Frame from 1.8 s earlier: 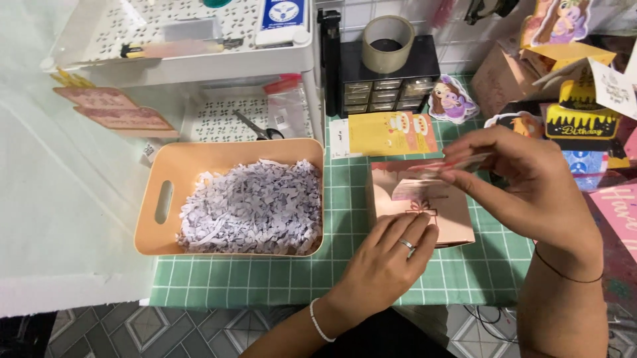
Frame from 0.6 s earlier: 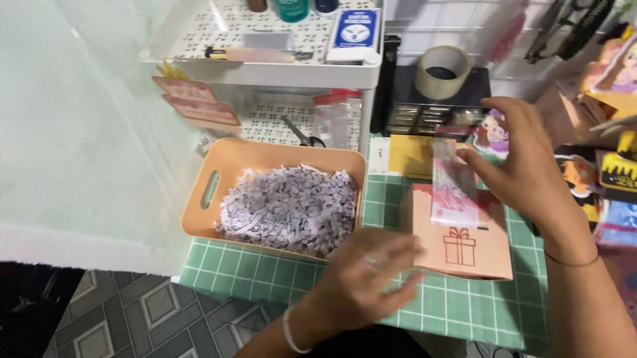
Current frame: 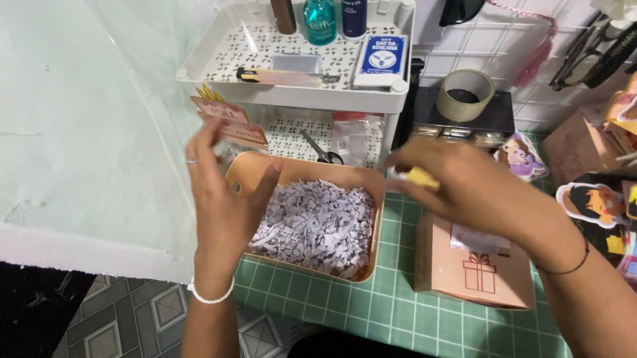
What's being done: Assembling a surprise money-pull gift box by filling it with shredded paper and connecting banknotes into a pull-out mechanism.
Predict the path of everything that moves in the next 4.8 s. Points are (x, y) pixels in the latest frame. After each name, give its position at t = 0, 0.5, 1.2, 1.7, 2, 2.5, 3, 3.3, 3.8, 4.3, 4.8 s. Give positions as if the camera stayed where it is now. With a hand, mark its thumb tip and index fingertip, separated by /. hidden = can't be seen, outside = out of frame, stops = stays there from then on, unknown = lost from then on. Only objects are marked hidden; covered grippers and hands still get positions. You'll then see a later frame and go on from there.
clear tape roll: (465, 95) (465, 95) (465, 95) (461, 95) (465, 98) (398, 224) (367, 229) (365, 241) (348, 250) (315, 248) (291, 238)
orange basket of shredded paper: (304, 219) (299, 217) (284, 223) (278, 227) stops
left hand: (279, 163)/(222, 120) (262, 211)/(251, 190) (239, 237)/(226, 265) (313, 237)/(293, 258) (369, 239)/(348, 249) (418, 262)/(395, 201) (385, 261)/(370, 211) (383, 271)/(372, 220) (357, 263)/(352, 225) (318, 246)/(319, 221) (277, 212)/(285, 212)
right hand: (398, 187)/(383, 169) (372, 202)/(381, 203) (405, 207)/(391, 216) (506, 121)/(475, 92) (489, 110)/(479, 107) (414, 251)/(420, 246) (387, 247)/(382, 233) (389, 238)/(383, 244) (365, 234)/(353, 229) (316, 214)/(320, 220) (267, 193)/(274, 199)

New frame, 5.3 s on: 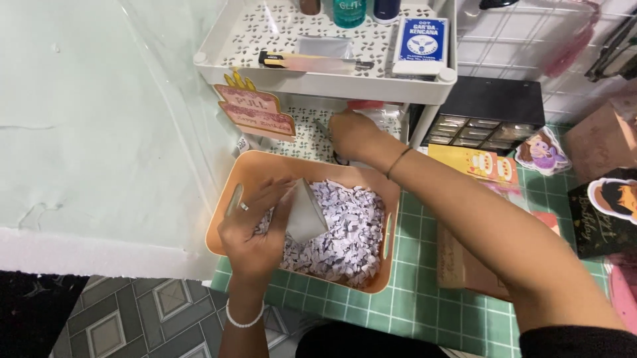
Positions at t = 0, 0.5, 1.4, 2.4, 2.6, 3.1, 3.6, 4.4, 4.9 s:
clear tape roll: (305, 212) (288, 212) (298, 220) (337, 253) (340, 253) (351, 231) (375, 237) (386, 239) (387, 234)
black-handled scissors: (336, 151) (332, 140) (367, 169) (419, 216) (418, 213) (408, 187) (383, 182) stops
left hand: (294, 192)/(294, 188) (266, 187)/(275, 185) (274, 191)/(292, 192) (333, 231)/(341, 214) (335, 230)/(343, 216) (334, 203)/(346, 194) (360, 208)/(376, 200) (392, 221)/(387, 204) (378, 201)/(390, 193)
right hand: (342, 139)/(344, 145) (344, 154)/(350, 145) (381, 194)/(393, 187) (455, 226)/(472, 217) (464, 224)/(479, 212) (412, 234)/(429, 215) (391, 212)/(403, 202) (395, 212)/(405, 203) (397, 214)/(405, 204)

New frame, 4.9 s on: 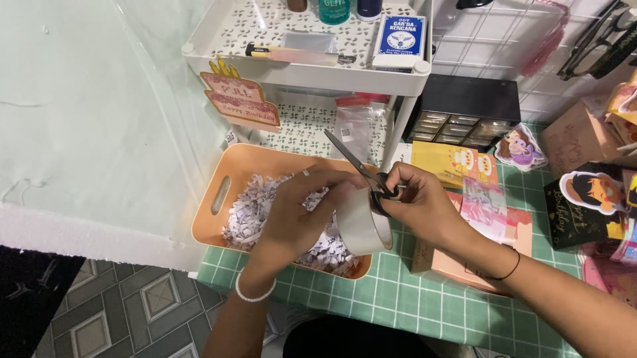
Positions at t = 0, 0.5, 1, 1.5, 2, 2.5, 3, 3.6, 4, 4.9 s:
clear tape roll: (364, 221) (349, 199) (340, 206) (350, 210) (333, 202) (348, 203) (341, 210) (340, 203) (346, 204) (353, 204)
black-handled scissors: (364, 173) (381, 165) (423, 169) (321, 163) (320, 162) (326, 146) (324, 143) (425, 180) (422, 178) (402, 181)
left hand: (352, 184)/(364, 178) (337, 163)/(353, 168) (321, 176)/(336, 172) (337, 188)/(353, 163) (331, 177)/(333, 155) (327, 181)/(334, 177) (324, 168)/(341, 172) (320, 163)/(336, 165) (326, 164)/(342, 165) (336, 168)/(351, 168)
right hand: (377, 204)/(384, 194) (378, 194)/(390, 189) (449, 195)/(459, 189) (349, 177)/(370, 160) (353, 179)/(368, 167) (364, 165)/(376, 153) (362, 170)/(379, 160) (470, 202)/(480, 193) (469, 196)/(482, 183) (434, 198)/(467, 180)

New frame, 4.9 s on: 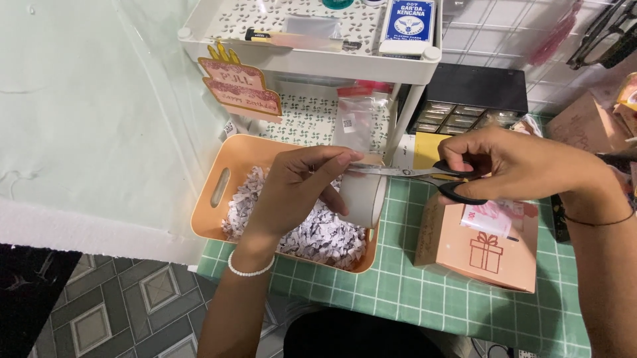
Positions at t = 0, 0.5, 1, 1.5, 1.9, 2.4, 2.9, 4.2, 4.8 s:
clear tape roll: (362, 197) (349, 192) (342, 160) (347, 161) (347, 161) (351, 164) (364, 172) (363, 199) (361, 220)
black-handled scissors: (411, 173) (395, 169) (386, 143) (391, 143) (394, 144) (398, 144) (414, 159) (486, 91) (492, 104)
small strip of clear tape: hidden hidden hidden hidden hidden hidden hidden (354, 127) (339, 138)
left hand: (345, 159)/(360, 160) (334, 155)/(347, 154) (332, 123)/(345, 122) (335, 124)/(348, 124) (334, 124)/(346, 124) (335, 121)/(348, 124) (348, 128)/(359, 133) (364, 188)/(352, 134) (363, 198)/(334, 142)
right hand: (444, 191)/(479, 172) (424, 185)/(460, 172) (427, 153)/(454, 147) (426, 157)/(453, 148) (421, 158)/(453, 151) (424, 157)/(454, 149) (433, 188)/(467, 162) (517, 98)/(508, 91) (488, 104)/(493, 99)

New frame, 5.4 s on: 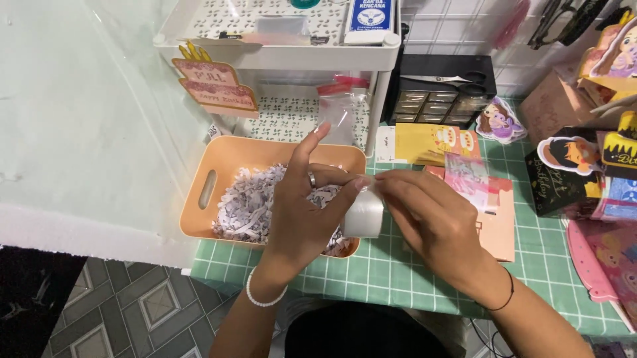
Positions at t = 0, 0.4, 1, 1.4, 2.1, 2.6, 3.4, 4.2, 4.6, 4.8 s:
clear tape roll: (363, 210) (367, 209) (363, 205) (362, 208) (366, 200) (366, 204) (323, 156) (275, 126) stops
small strip of clear tape: (331, 121) (332, 120) (376, 139) (381, 147) (372, 144) (344, 156) hidden (289, 146) (405, 128) (451, 120)
left hand: (364, 183)/(328, 127) (361, 185)/(326, 126) (359, 185)/(361, 145) (356, 184)/(365, 149) (358, 176)/(360, 149) (361, 194)/(335, 162) (272, 206)/(230, 180) (301, 188)/(288, 158) (396, 173)/(398, 132) (441, 173)/(437, 116)
right hand: (385, 197)/(381, 186) (385, 183)/(380, 180) (384, 182)/(379, 178) (381, 184)/(377, 181) (381, 177)/(377, 177) (372, 181)/(371, 181) (328, 182)/(321, 171) (290, 138)/(307, 153) (413, 122)/(412, 126) (470, 117)/(468, 125)

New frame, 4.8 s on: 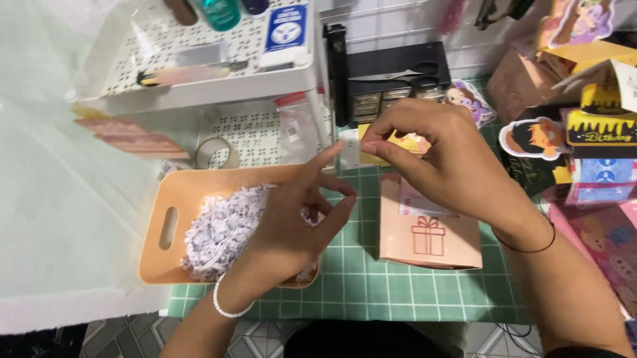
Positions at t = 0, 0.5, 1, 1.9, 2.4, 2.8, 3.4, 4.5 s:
pink gift box: (430, 227) (430, 227) (430, 227) (430, 227) (430, 227) (430, 227) (422, 222) (403, 205)
banknote in clear zip sleeve: (423, 202) (423, 202) (411, 179) (416, 170) (416, 169) (415, 172) (412, 177) (449, 277)
small strip of clear tape: (351, 147) (433, 120) (418, 117) (461, 101) (453, 102) (465, 63) hidden (575, 22)
left hand: (352, 203)/(342, 142) (409, 168)/(403, 134) (406, 159)/(404, 125) (420, 125)/(424, 121) (421, 132)/(417, 118) (422, 119)/(414, 102) (478, 233)/(398, 225) (407, 263)/(473, 225)
right hand: (365, 145)/(368, 151) (449, 109)/(459, 107) (434, 114)/(430, 118) (469, 106)/(482, 97) (465, 104)/(477, 105) (455, 117)/(488, 67) (488, 103)/(524, 65) (563, 75)/(598, 36)

